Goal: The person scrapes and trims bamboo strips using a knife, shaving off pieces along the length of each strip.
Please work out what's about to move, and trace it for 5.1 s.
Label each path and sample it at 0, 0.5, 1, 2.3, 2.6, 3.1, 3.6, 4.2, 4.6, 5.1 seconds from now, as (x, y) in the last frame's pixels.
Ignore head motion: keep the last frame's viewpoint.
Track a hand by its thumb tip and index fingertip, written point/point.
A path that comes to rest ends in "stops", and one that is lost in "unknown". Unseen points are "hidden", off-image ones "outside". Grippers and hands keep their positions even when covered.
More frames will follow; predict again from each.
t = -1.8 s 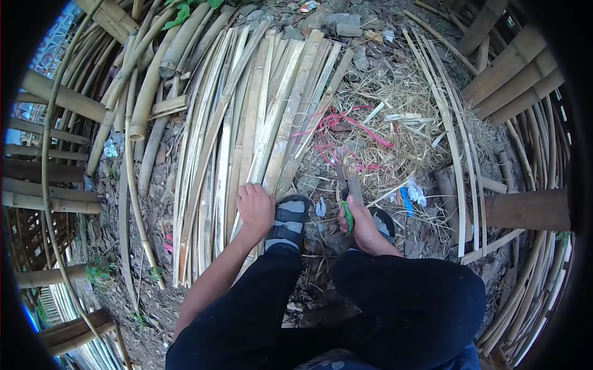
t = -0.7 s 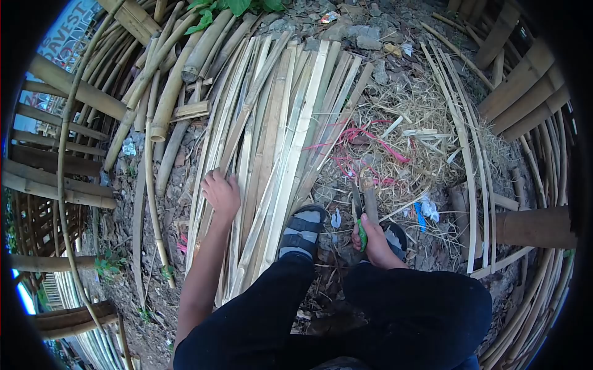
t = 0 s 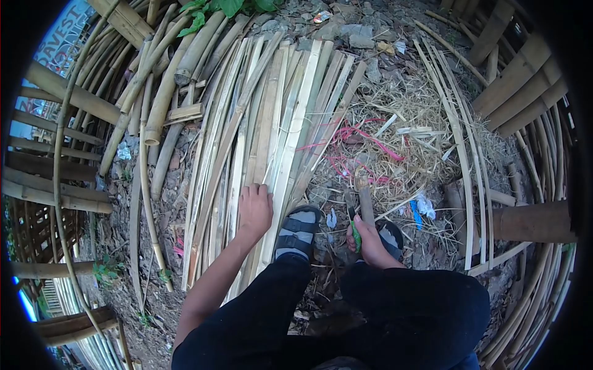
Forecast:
green-handled knife: (353, 218) (353, 228) (366, 205) (349, 190) (406, 134) (366, 159) (431, 105) (366, 157) (398, 113) (433, 86)
pale flat bamboo strip: (277, 159) (272, 158) (288, 137) (363, 127) (368, 137) (365, 131) (369, 146) (361, 112) (373, 128) (371, 134)
left hand: (272, 195)/(266, 190) (271, 168)/(268, 170) (283, 150)/(287, 158) (320, 220)/(322, 227) (316, 229)/(314, 239) (315, 224)/(311, 240) (313, 236)/(311, 249) (310, 220)/(305, 236) (316, 227)/(311, 237) (313, 230)/(307, 247)
right hand: (356, 216)/(349, 234) (354, 218)/(347, 235) (371, 202)/(359, 217) (352, 195)/(379, 191) (405, 143)/(426, 150) (367, 170)/(391, 169) (433, 115)/(453, 125) (368, 171)/(385, 171) (400, 123)/(416, 133) (435, 93)/(441, 118)

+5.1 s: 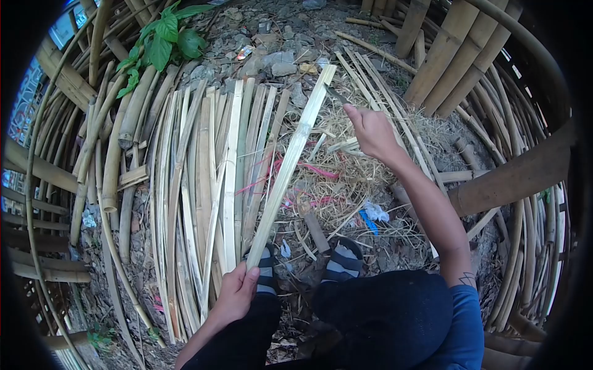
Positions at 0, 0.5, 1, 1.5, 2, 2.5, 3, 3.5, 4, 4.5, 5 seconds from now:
green-handled knife: (343, 100) (337, 150) (262, 261) (274, 231) (261, 250) (261, 250) (277, 225) (288, 200) (268, 241) (300, 173) (265, 220)
pale flat bamboo strip: (288, 166) (293, 183) (287, 175) (280, 181) (283, 184) (281, 187) (279, 184) (281, 184) (279, 176) (281, 186) (270, 182)
left hand: (256, 267)/(256, 283) (252, 270)/(248, 283) (254, 266)/(255, 267) (256, 264)/(256, 269) (256, 266)/(257, 271) (254, 266)/(255, 271) (256, 263)/(252, 275) (255, 266)/(255, 271) (248, 262)/(256, 272) (250, 264)/(257, 273) (246, 264)/(246, 265)
right hand: (344, 107)/(359, 127) (339, 164)/(348, 171) (268, 266)/(286, 254) (275, 239)/(295, 232) (269, 253)/(286, 246) (268, 255)/(286, 248) (282, 232)/(299, 226) (293, 208)/(308, 211) (271, 249)/(292, 239) (303, 181)/(315, 188) (269, 229)/(289, 225)

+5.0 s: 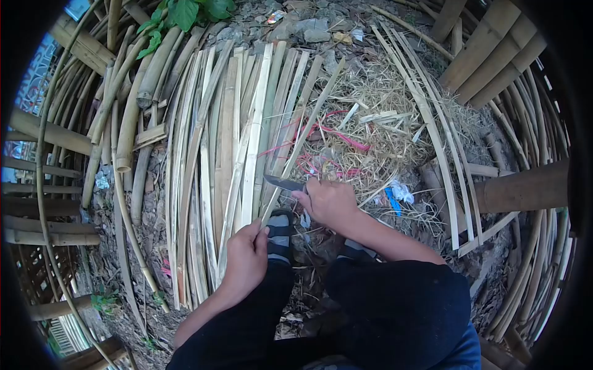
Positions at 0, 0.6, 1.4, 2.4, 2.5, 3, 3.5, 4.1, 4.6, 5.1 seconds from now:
green-handled knife: (291, 185) (314, 152) (321, 142) (313, 150) (327, 133) (274, 214) (292, 184) (306, 152) (277, 212) (321, 135)
pale flat bamboo strip: (300, 144) (298, 149) (302, 148) (301, 146) (306, 145) (304, 142) (301, 139) (301, 143) (303, 132) (300, 143)
left hand: (265, 231)/(265, 233) (266, 232)/(266, 235) (262, 234)/(261, 217) (263, 234)/(264, 216) (264, 234)/(266, 217) (266, 229)/(265, 240) (266, 228)/(266, 241) (266, 229)/(269, 239) (264, 224)/(268, 234) (265, 228)/(268, 240)
right hand: (294, 196)/(316, 193) (319, 162)/(333, 171) (324, 152)/(341, 158) (314, 163)/(332, 167) (330, 139)/(346, 148) (281, 222)/(304, 218) (295, 191)/(318, 187) (312, 160)/(325, 171) (283, 218)/(308, 209) (321, 149)/(337, 156)

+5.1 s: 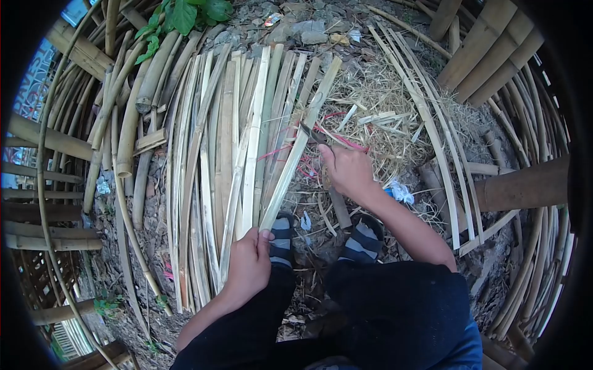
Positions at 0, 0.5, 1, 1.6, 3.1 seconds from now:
green-handled knife: (319, 138) (278, 206) (313, 150) (279, 214) (332, 131)
pale flat bamboo strip: (298, 147) (299, 143) (301, 153) (305, 145) (308, 156)
right hand: (319, 152)/(336, 159) (286, 215)/(310, 207) (315, 160)/(334, 163) (286, 221)/(309, 218) (333, 136)/(354, 143)

